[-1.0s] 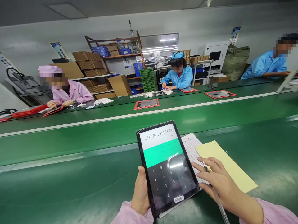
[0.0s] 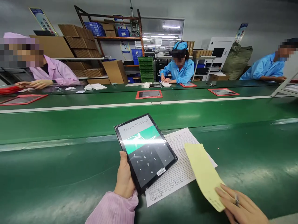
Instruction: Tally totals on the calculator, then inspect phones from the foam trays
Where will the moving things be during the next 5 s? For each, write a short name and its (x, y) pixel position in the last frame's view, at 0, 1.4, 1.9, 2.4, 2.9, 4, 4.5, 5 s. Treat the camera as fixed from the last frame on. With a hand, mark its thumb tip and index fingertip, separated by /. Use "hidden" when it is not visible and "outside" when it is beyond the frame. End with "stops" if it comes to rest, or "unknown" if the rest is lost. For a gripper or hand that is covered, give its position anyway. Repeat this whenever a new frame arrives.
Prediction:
black tablet: (145, 151) hidden (139, 148) (140, 149) (140, 147) (153, 156) stops
clear pen with black grip: (237, 202) (195, 144) (194, 144) (193, 145) (193, 144) (192, 172) (185, 175) (193, 177)
yellow paper sheet: (206, 175) (187, 177) stops
right hand: (230, 207)/(218, 201) (175, 143)/(181, 148) (176, 143)/(182, 149) (176, 144)/(182, 149) (177, 144)/(184, 149) (183, 157)/(174, 157) (176, 163)/(172, 166) (183, 182)/(181, 179)

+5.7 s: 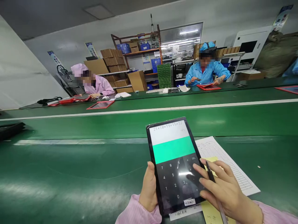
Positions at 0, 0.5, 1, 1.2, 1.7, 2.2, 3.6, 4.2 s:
black tablet: hidden hidden (178, 162) (160, 153) (158, 152) (177, 163) (157, 153) (173, 163)
clear pen with black grip: (216, 193) (217, 192) (238, 200) (255, 194) (236, 198) (196, 208) (197, 215) (198, 203)
right hand: (204, 186)/(201, 183) (204, 187)/(200, 183) (218, 189)/(211, 188) (242, 179)/(231, 173) (221, 183)/(213, 181) (184, 212)/(184, 207) outside (188, 202)/(185, 199)

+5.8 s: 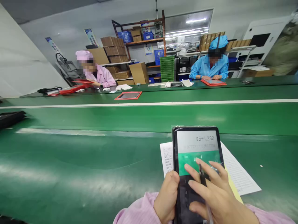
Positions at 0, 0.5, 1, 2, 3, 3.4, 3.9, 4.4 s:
black tablet: (198, 177) (198, 176) (184, 168) (169, 160) stops
clear pen with black grip: (206, 195) (230, 200) (277, 174) (231, 157) (230, 157) (234, 158) (232, 157) (230, 157)
left hand: (174, 171)/(185, 175) (174, 168)/(188, 164) (164, 154)/(178, 160) (154, 152)/(166, 157) stops
right hand: (190, 197)/(189, 185) (215, 202)/(207, 194) (243, 150)/(236, 146) (206, 151)/(213, 158) (208, 152)/(215, 159) (209, 151)/(216, 159) stops

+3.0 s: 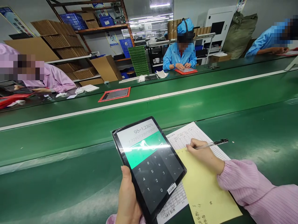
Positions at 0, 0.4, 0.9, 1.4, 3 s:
black tablet: (149, 167) (149, 167) (149, 167) (149, 167) (153, 177)
left hand: (126, 166)/(146, 161) (127, 165)/(145, 161) (128, 165)/(145, 161) (128, 165)/(145, 165) (106, 187)/(148, 165)

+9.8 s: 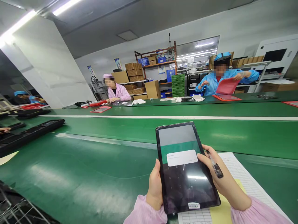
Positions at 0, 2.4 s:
clear pen with black grip: (213, 164) outside
right hand: (196, 152)/(197, 147) outside

